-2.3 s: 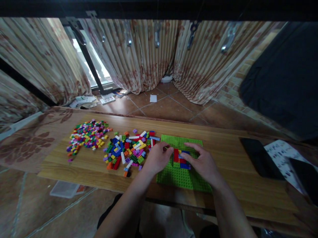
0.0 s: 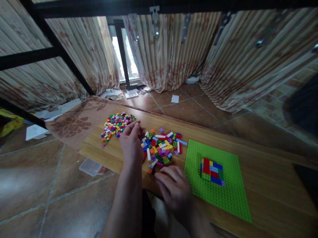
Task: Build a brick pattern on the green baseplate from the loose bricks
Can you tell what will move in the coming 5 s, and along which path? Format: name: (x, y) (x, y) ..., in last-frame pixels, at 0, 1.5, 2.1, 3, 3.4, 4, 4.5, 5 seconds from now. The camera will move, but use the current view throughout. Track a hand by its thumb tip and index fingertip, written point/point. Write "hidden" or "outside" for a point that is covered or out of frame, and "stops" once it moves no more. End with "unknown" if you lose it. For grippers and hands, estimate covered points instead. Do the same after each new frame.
long light blue brick: (182, 142) hidden hidden (177, 148) (183, 152) (211, 154) (212, 164) (211, 164)
left hand: (142, 123)/(141, 122) (144, 123)/(142, 122) (146, 124)/(144, 123) (179, 150)/(181, 146) (185, 154)/(187, 150) (180, 154)/(184, 155) (192, 155)/(197, 153) (199, 160)/(203, 156)
right hand: (160, 179)/(154, 175) (178, 151)/(176, 142) (173, 151)/(176, 142) (170, 158)/(173, 144) (178, 163)/(179, 149) (212, 161)/(210, 153) (212, 169)/(208, 159) (212, 172)/(210, 155)

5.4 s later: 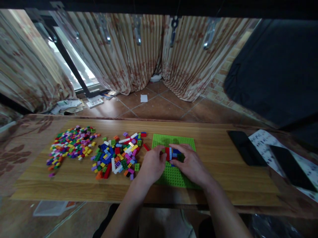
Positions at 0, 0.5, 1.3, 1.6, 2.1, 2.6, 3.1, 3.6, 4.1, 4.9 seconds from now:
left hand: (164, 154)/(168, 151) (169, 153)/(168, 152) (168, 153)/(167, 153) (154, 143)/(155, 142) (102, 135)/(103, 135) (66, 147)/(63, 147) (63, 151)/(60, 148) (66, 150)/(63, 147) (64, 149)/(61, 147) (60, 152)/(55, 150)
right hand: (172, 161)/(168, 146) (173, 161)/(168, 146) (172, 161)/(168, 146) (171, 155)/(169, 144) (156, 160)/(151, 160) (128, 180)/(122, 179) (128, 176)/(121, 176) (116, 178)/(112, 173) (121, 171)/(116, 169) (115, 174)/(112, 163)

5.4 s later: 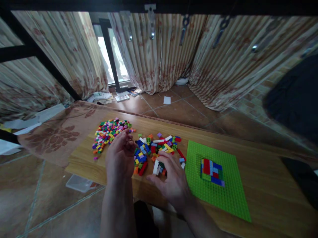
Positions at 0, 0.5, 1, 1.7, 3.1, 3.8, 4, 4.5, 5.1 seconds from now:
long white brick: (156, 167) (198, 158) (227, 170) (212, 166) stops
long white brick: (183, 165) (183, 165) (183, 165) (183, 165) (183, 165) (183, 165) (183, 165) (183, 165) (178, 171)
left hand: (129, 132)/(129, 132) (204, 165)/(202, 161) (236, 177)/(232, 172) (206, 158)/(205, 154) (209, 159)/(205, 156) (194, 144)/(193, 142) (189, 141)/(186, 139) (173, 135)/(169, 133) (176, 137)/(169, 134)
right hand: (150, 174)/(156, 160) (193, 164)/(195, 153) (219, 179)/(221, 161) (212, 175)/(214, 160) (212, 176)/(213, 159) (209, 172)/(208, 159) (209, 172)/(208, 160) (201, 174)/(191, 170) (180, 172)/(174, 170)

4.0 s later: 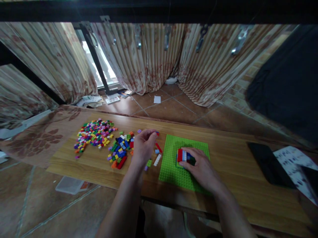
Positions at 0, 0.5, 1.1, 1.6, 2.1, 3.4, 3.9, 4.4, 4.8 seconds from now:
long white brick: (158, 160) (158, 160) (153, 162) (168, 150) (195, 151) (156, 161) stops
left hand: (158, 134)/(158, 132) (141, 129)/(140, 128) (143, 130)/(140, 129) (150, 133)/(148, 133) (163, 137)/(161, 138) (94, 135)/(89, 134) (79, 140)/(75, 139) stops
right hand: (181, 161)/(180, 150) (169, 162)/(161, 159) (155, 163)/(151, 162) (171, 155)/(165, 146) (197, 149)/(195, 143) (157, 158)/(156, 154) (143, 165)/(138, 163) (137, 154)/(135, 152) (117, 172)/(123, 157)

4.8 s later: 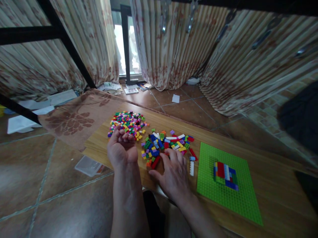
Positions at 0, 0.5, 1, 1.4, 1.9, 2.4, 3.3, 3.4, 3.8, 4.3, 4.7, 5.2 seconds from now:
long red brick: (156, 162) (191, 163) (231, 168) (242, 174) (229, 170) (228, 171) (232, 171) stops
left hand: (121, 130)/(118, 128) (185, 138)/(183, 142) (238, 175)/(233, 174) (229, 158)/(224, 155) (231, 161)/(230, 157) (228, 168)/(226, 156) (218, 142)/(212, 138) (210, 136)/(205, 134) (165, 124)/(164, 125) (152, 126)/(152, 123) (153, 127)/(155, 125) (158, 128)/(161, 126)
right hand: (151, 170)/(158, 156) (186, 170)/(193, 155) (220, 180)/(227, 165) (235, 180)/(239, 166) (224, 179)/(227, 162) (222, 178)/(225, 161) (267, 167)/(260, 163) (275, 168)/(266, 164) (221, 175)/(217, 171) (189, 171)/(184, 169) (200, 167)/(195, 163) (198, 161)/(194, 157)

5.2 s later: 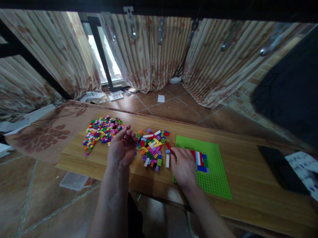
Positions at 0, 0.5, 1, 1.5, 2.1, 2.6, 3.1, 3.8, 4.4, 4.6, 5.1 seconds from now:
long white brick: (168, 161) (168, 161) (167, 158) (208, 153) (203, 157) stops
left hand: (127, 129)/(129, 126) (129, 129)/(130, 126) (137, 128)/(137, 127) (190, 153)/(196, 148) (195, 165)/(203, 157) (195, 166)/(203, 156) (194, 168)/(202, 155) (197, 170)/(203, 158) (186, 155)/(188, 146) (163, 141)/(166, 137) (146, 137)/(149, 133)
right hand: (173, 154)/(170, 150) (171, 156)/(169, 153) (170, 161)/(166, 157) (211, 155)/(208, 151) (208, 158)/(203, 158) (207, 158)/(203, 161) (205, 157)/(203, 162) (203, 161)/(203, 165) (204, 161)/(205, 166) (208, 156)/(208, 163) (218, 150)/(215, 157)

